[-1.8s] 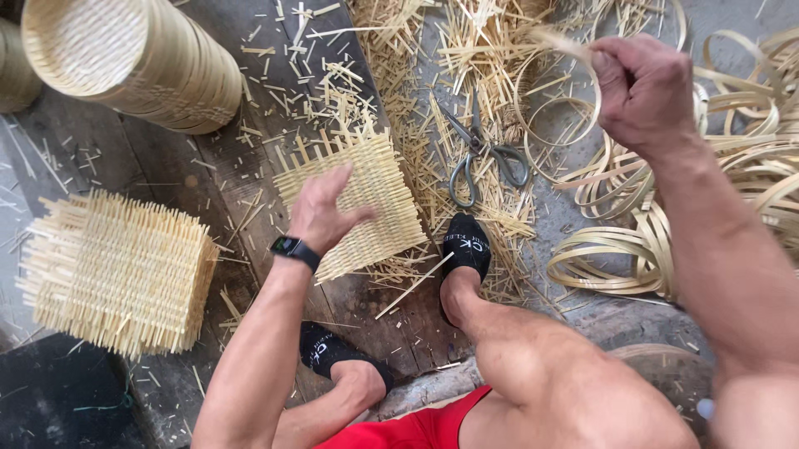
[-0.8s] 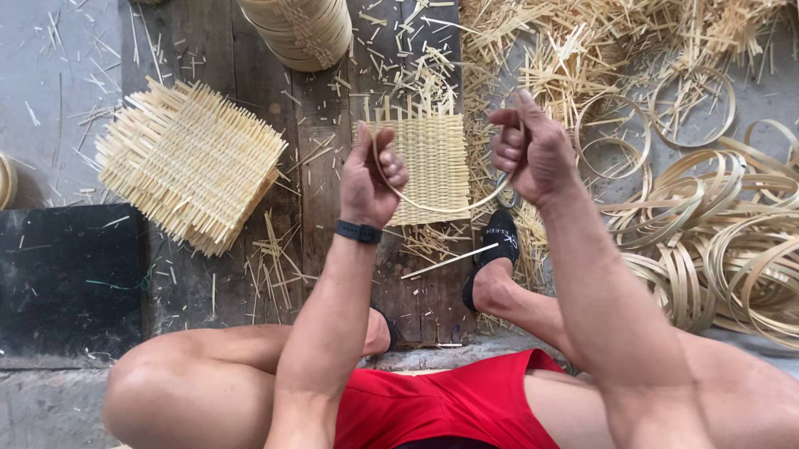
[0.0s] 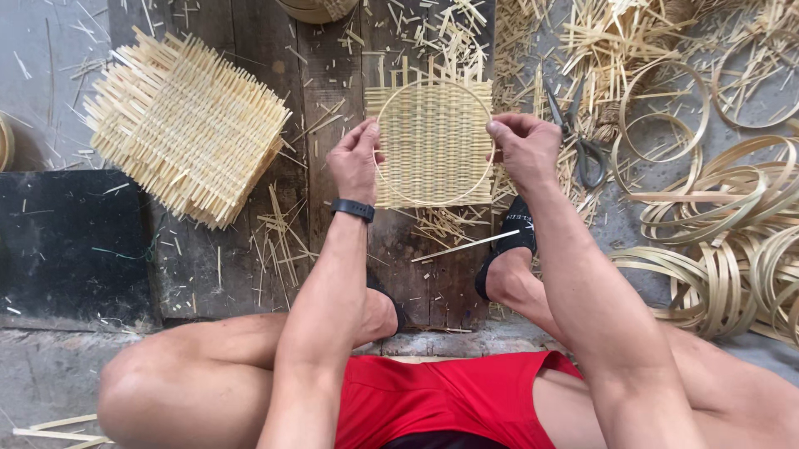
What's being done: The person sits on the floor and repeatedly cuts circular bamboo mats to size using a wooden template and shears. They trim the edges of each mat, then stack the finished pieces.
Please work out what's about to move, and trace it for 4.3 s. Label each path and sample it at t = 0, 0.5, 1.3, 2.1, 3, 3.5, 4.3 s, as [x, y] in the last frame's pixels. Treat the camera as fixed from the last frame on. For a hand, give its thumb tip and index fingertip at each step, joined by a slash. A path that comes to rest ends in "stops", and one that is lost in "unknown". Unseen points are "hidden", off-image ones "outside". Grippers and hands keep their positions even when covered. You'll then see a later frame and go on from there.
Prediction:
thin bamboo hoop: [433, 141] [432, 149] [433, 151] [437, 152] hidden hidden [439, 161]
woven bamboo mat: [431, 140] [431, 140] [431, 140] [436, 140] [433, 141] [435, 149] [442, 160]
left hand: [377, 129]/[373, 119] [384, 148]/[376, 143] [386, 151]/[380, 147] [436, 105]/[437, 94] [433, 102]/[435, 99] [438, 110]/[426, 101] [393, 171]/[400, 154]
right hand: [491, 125]/[491, 122] [481, 140]/[484, 134] [480, 138]/[484, 131] [404, 206]/[404, 149] [430, 132]/[431, 111] [459, 89]/[454, 94] [537, 184]/[580, 163]

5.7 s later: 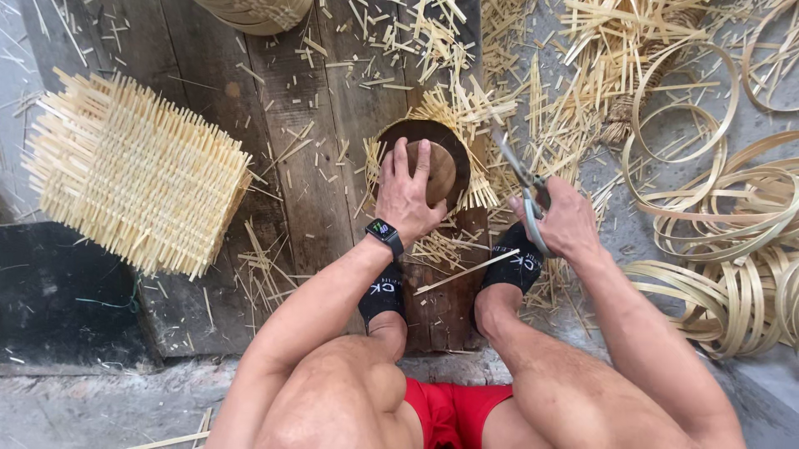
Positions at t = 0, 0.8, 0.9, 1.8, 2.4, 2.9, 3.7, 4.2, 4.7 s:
woven bamboo mat: [431, 162] [434, 179] [434, 178] [425, 171] [426, 172] [432, 164] hidden hidden hidden
round wooden template: [423, 167] [434, 179] [434, 178] [425, 174] [430, 177] [435, 168] stops
metal shears: [528, 187] [520, 157] [519, 155] [510, 158] [502, 155] [520, 154] [519, 148] [510, 147] [563, 134]
left hand: [441, 206]/[424, 141] [442, 221]/[452, 161] [437, 221]/[453, 163] [446, 211]/[451, 160] [438, 217]/[454, 166] [441, 206]/[441, 138] [461, 194]/[445, 128] [458, 206]/[469, 149] [446, 158]/[426, 112]
right hand: [509, 205]/[541, 197] [533, 165]/[555, 169] [524, 167]/[556, 158] [524, 169]/[544, 159] [537, 163]/[543, 156] [530, 154]/[554, 157] [536, 159]/[553, 152] [529, 158]/[553, 149] [550, 168]/[580, 156]

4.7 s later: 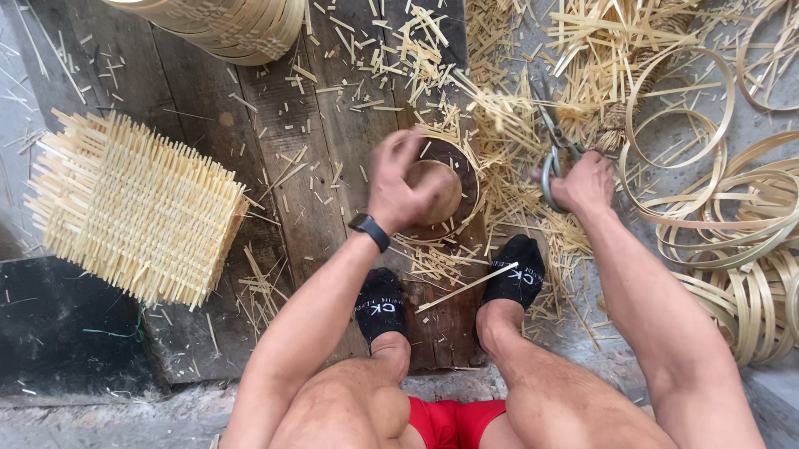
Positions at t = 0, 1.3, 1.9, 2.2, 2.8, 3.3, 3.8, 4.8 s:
thin bamboo hoop: [428, 187] [443, 197] [427, 169] [455, 171] [389, 178] [387, 69] outside outside
woven bamboo mat: hidden hidden hidden [457, 165] [389, 178] [387, 69] outside outside
round wooden template: [429, 188] [444, 194] [436, 180] [463, 184] [488, 227] [490, 236] [490, 239] [481, 230]
left hand: [440, 176]/[418, 131] [393, 190]/[397, 191] [404, 204]/[401, 187] [426, 204]/[424, 171] [433, 217]/[427, 190] [359, 143]/[372, 131] outside outside
right hand: [548, 177]/[577, 164] [492, 202]/[488, 203] [477, 201]/[496, 177] [454, 211]/[476, 178] [537, 231]/[504, 212] [519, 219]/[502, 215] [519, 222]/[503, 216] [507, 228]/[495, 214]

